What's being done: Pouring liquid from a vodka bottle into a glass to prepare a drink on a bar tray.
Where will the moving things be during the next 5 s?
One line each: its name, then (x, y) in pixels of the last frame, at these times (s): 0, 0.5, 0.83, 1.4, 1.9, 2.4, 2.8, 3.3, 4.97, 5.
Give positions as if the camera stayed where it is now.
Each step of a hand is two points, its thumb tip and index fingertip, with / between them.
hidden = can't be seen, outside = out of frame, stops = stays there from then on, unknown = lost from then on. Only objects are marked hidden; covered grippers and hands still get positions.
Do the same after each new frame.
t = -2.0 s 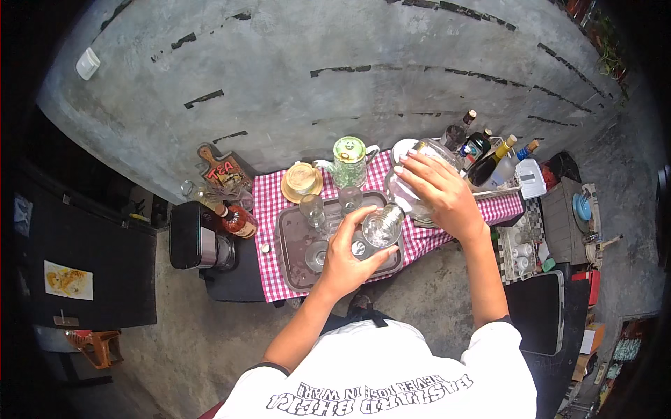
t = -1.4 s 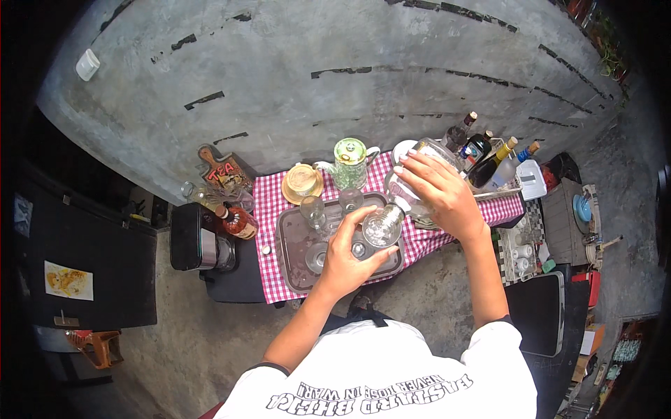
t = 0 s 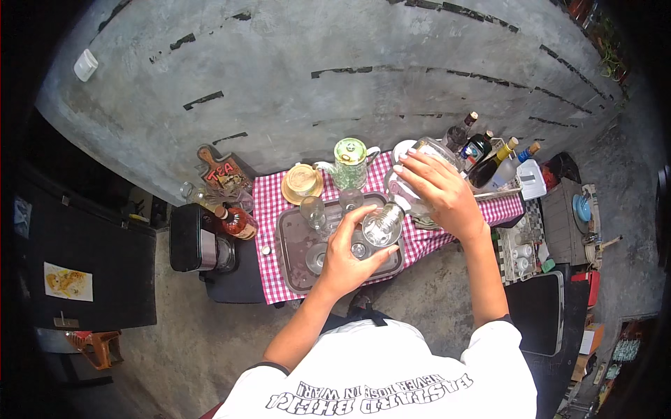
clear glass vodka bottle: (417, 177) (416, 176) (417, 175) (417, 174) (417, 174) (411, 192) (410, 200) (418, 207) (424, 219) (425, 219)
clear drinking glass: (381, 228) (380, 228) (380, 227) (380, 226) (382, 223) (382, 224) (371, 226) (368, 228) (369, 219) (369, 219)
right hand: (417, 193)/(399, 167) (415, 190)/(396, 166) (414, 192)/(397, 166) (416, 189)/(397, 165) (417, 187)/(400, 162) (412, 204)/(405, 165) (411, 214)/(409, 176) (414, 221)/(417, 183) (417, 232)/(426, 197) (417, 233)/(426, 197)

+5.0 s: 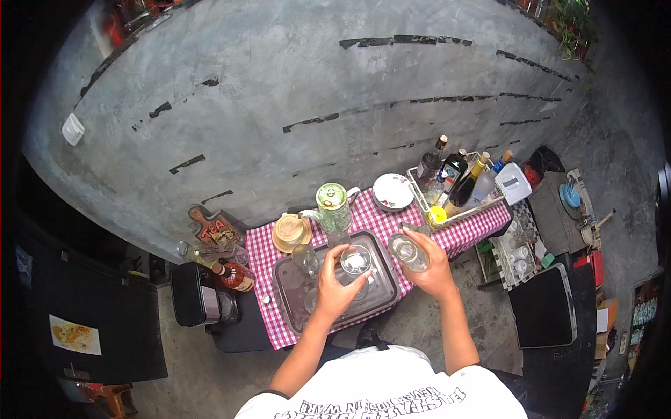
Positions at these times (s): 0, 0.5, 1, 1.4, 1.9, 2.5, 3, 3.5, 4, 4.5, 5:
clear glass vodka bottle: (408, 251) (398, 234) (390, 259) (328, 297) (210, 321) (215, 332) (221, 332) (219, 316) (206, 301) (214, 318) (221, 321)
clear drinking glass: (355, 261) (350, 256) (343, 266) (316, 279) (252, 315) (211, 328) (200, 322) (196, 315) (195, 312) (192, 314) (187, 316)
left hand: (368, 274)/(347, 246) (363, 269)/(343, 243) (355, 278)/(334, 253) (331, 292)/(306, 265) (268, 326)/(242, 303) (223, 338)/(203, 317) (211, 333)/(194, 310) (206, 324)/(190, 303) (205, 324)/(190, 301) (203, 323)/(187, 303) (198, 324)/(181, 305)
right hand: (402, 265)/(405, 231) (403, 264)/(408, 229) (397, 272)/(402, 239) (366, 294)/(365, 260) (307, 323)/(301, 293) (279, 334)/(285, 311) (273, 335)/(281, 314) (267, 325)/(278, 308) (257, 310)/(263, 292) (261, 319)/(265, 301) (264, 320)/(266, 299)

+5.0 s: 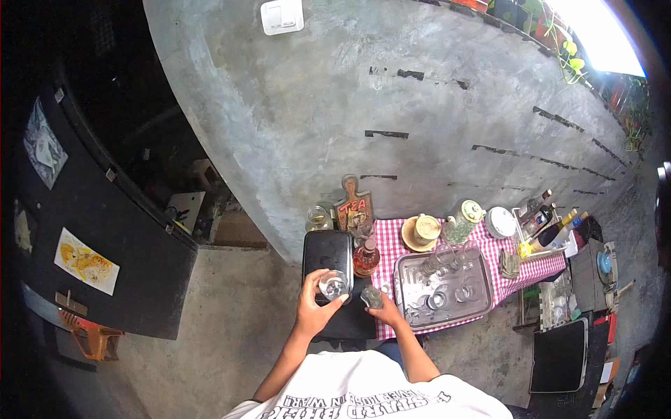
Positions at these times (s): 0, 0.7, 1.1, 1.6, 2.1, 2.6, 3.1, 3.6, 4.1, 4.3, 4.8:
clear glass vodka bottle: (372, 297) (408, 290) stops
clear drinking glass: (333, 285) (345, 292) (354, 290) (370, 293) (403, 291) (445, 284) (486, 279) (510, 277) (513, 278) (509, 275) (488, 267)
left hand: (346, 297)/(329, 271) (358, 304)/(341, 278) (366, 303)/(349, 277) (381, 307)/(365, 279) (414, 304)/(397, 277) (452, 298)/(439, 270) (492, 292)/(481, 266) (516, 288)/(506, 264) (518, 291)/(509, 265) (515, 289)/(504, 265) (493, 282)/(483, 256)
right hand: (366, 309)/(371, 289) (379, 317)/(388, 292) (400, 314)/(407, 289) (397, 303)/(401, 271) (414, 312)/(415, 273) (452, 303)/(455, 264) (491, 294)/(496, 260) (514, 293)/(513, 262) (515, 295)/(517, 264) (511, 292)/(513, 263) (490, 283)/(493, 255)

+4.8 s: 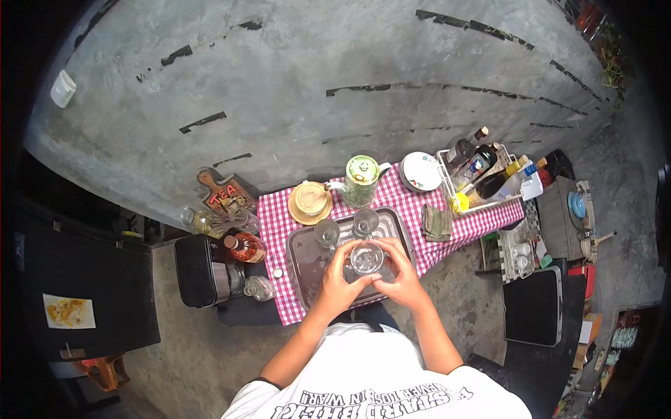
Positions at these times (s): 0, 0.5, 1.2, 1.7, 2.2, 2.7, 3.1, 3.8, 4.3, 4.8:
clear drinking glass: (366, 258) (364, 247) (370, 232) (368, 231) (366, 230) stops
left hand: (375, 276)/(359, 242) (367, 266)/(356, 231) (374, 246)/(361, 224) (371, 241)/(360, 224) (369, 239)/(358, 223) (367, 237)/(356, 222) (365, 234)/(354, 219) stops
right hand: (371, 279)/(372, 241) (369, 267)/(373, 228) (379, 247)/(380, 223) (376, 243)/(376, 224) (371, 240)/(372, 223) (367, 237)/(370, 220) (368, 236)/(368, 219) stops

